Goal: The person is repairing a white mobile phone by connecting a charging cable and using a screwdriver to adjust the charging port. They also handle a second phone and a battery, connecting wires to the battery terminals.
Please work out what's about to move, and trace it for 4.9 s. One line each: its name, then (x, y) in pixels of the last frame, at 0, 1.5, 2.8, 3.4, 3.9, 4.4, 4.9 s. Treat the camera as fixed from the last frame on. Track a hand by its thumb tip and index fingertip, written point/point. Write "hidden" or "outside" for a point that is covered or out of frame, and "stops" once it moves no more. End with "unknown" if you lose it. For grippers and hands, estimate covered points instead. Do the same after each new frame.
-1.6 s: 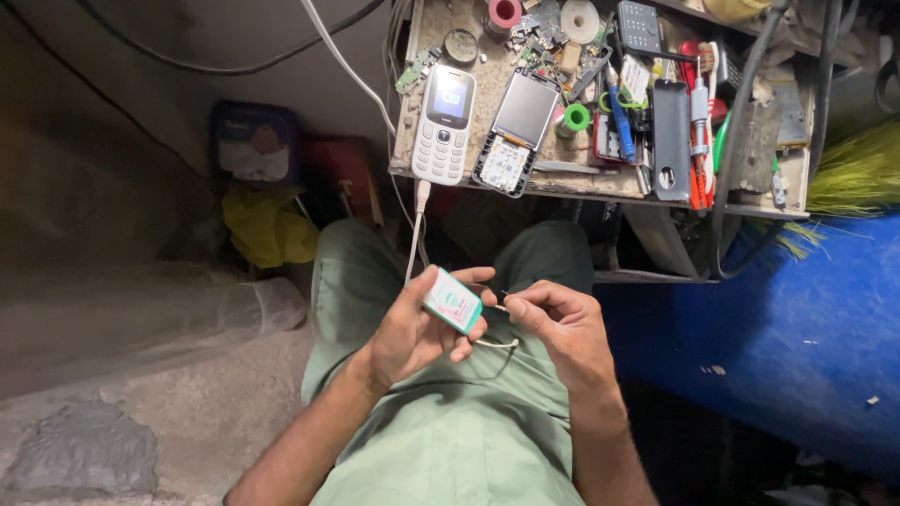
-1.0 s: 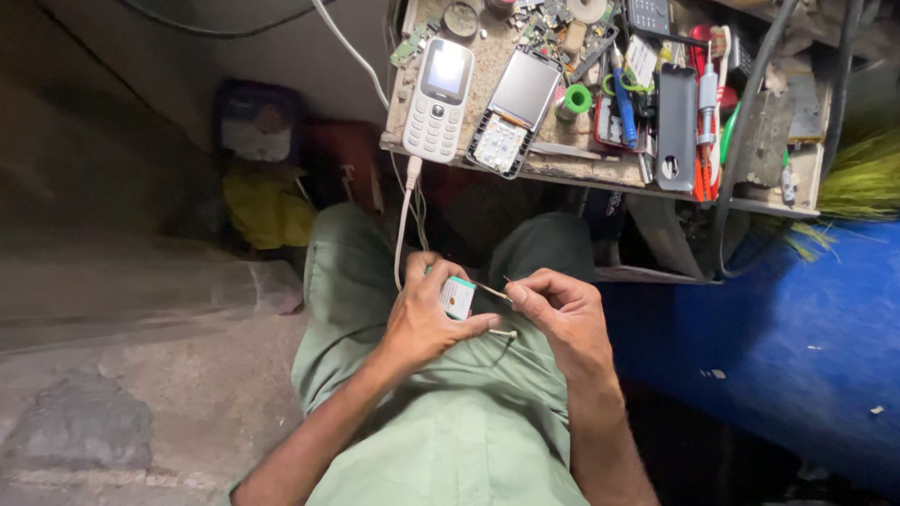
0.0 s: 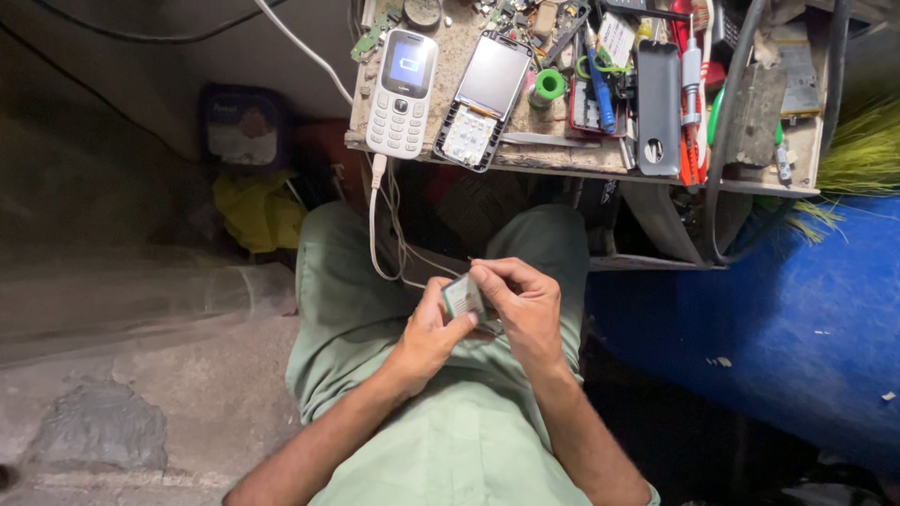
teal and white phone battery: (463, 298) (437, 320) (433, 303) (430, 301) (422, 293) (425, 298) (425, 303)
thin grey power lead with wire tips: (461, 274) (486, 277) (470, 293) (469, 294) (463, 283) (452, 281) (464, 291)
left hand: (474, 311)/(471, 293) (447, 336)/(468, 322) (447, 324)/(456, 284) (446, 318)/(453, 285) (436, 309)/(449, 271) (441, 319)/(451, 270) (443, 324)/(446, 267)
right hand: (481, 272)/(475, 265) (495, 278)/(494, 271) (460, 319)/(463, 312) (475, 313)/(474, 287) (488, 329)/(490, 292) (500, 294)/(487, 285) (459, 318)/(458, 306)

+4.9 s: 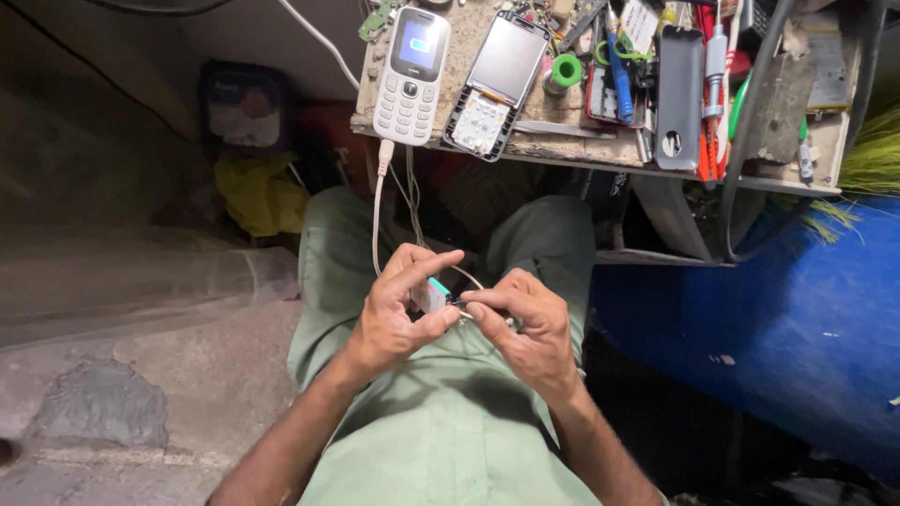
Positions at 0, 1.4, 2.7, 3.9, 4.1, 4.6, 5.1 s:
teal and white phone battery: (435, 294) (437, 305) (442, 310) (442, 312) (442, 312) (439, 309) (435, 306)
thin grey power lead with wire tips: (475, 282) (444, 272) (459, 307) (478, 303) stops
left hand: (452, 315)/(457, 257) (453, 320)/(455, 291) (458, 324)/(455, 298) (458, 341)/(465, 298) (455, 340)/(467, 289) (454, 335)/(462, 286) (452, 327)/(462, 287)
right hand: (469, 310)/(468, 298) (473, 320)/(468, 301) (468, 319)/(466, 321) (482, 320)/(490, 327) (475, 322)/(485, 328) (468, 323)/(476, 326) (464, 323)/(473, 326)

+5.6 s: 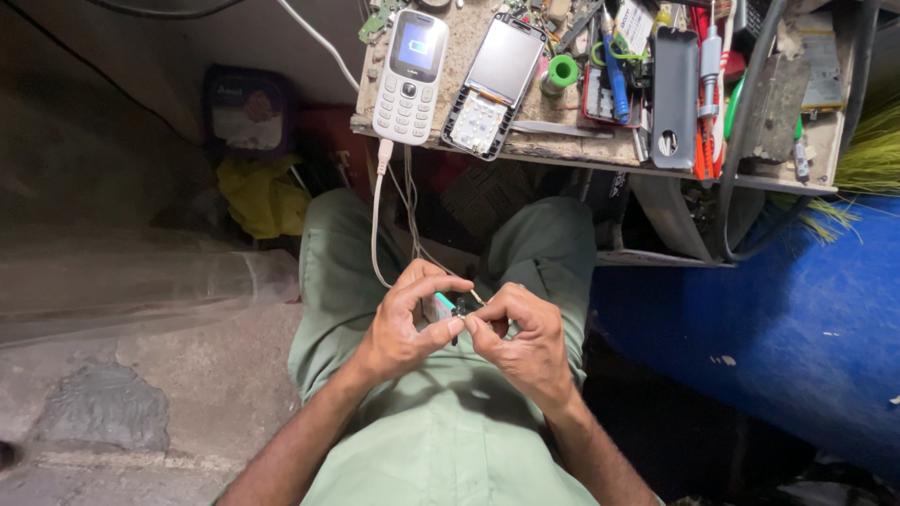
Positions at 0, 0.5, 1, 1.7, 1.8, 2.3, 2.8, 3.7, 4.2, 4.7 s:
teal and white phone battery: (440, 306) (438, 307) (438, 308) (438, 304) (436, 305) (440, 293) (412, 290) (500, 94) (491, 85) (491, 85)
black keypad phone without covers: (495, 87) (495, 87) (495, 87) (495, 87) (495, 87) (495, 87) (500, 76) (607, 238) (539, 233) (464, 264)
thin grey power lead with wire tips: (477, 297) (475, 295) (475, 297) (511, 287) (547, 269) (495, 264) (495, 264) (495, 264) (497, 289) (499, 315)
left hand: (458, 326)/(465, 289) (455, 327)/(453, 299) (456, 325)/(453, 302) (466, 332)/(465, 286) (465, 331)/(465, 291) (427, 282)/(465, 269) (406, 271)/(423, 260) (523, 86)/(499, 46) (560, 255)/(527, 195) (446, 248)/(490, 219)
right hand: (471, 322)/(478, 324) (465, 322)/(473, 323) (465, 323)/(476, 325) (530, 287)/(529, 291) (589, 258)/(579, 259) (572, 243)/(573, 228) (497, 132)/(483, 151) (610, 300)/(596, 304) (522, 306)/(544, 302) (513, 325)/(523, 316)

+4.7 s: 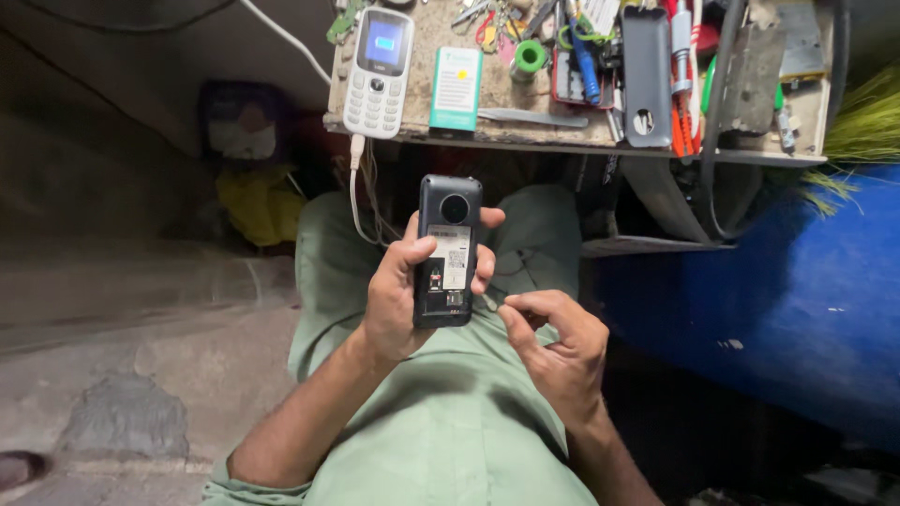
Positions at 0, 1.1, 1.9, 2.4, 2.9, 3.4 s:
black keypad phone without covers: (447, 250) (468, 268) (471, 269) (462, 267) (452, 275) (467, 275)
left hand: (427, 235)/(472, 206) (454, 271)/(477, 235) (454, 275)/(475, 230) (440, 279)/(466, 238) (435, 282)/(455, 236) (445, 280)/(476, 242)
right hand: (503, 310)/(512, 300) (462, 331)/(472, 313) (460, 327)/(469, 315) (457, 325)/(463, 314) (450, 327)/(456, 319) (459, 338)/(466, 325)

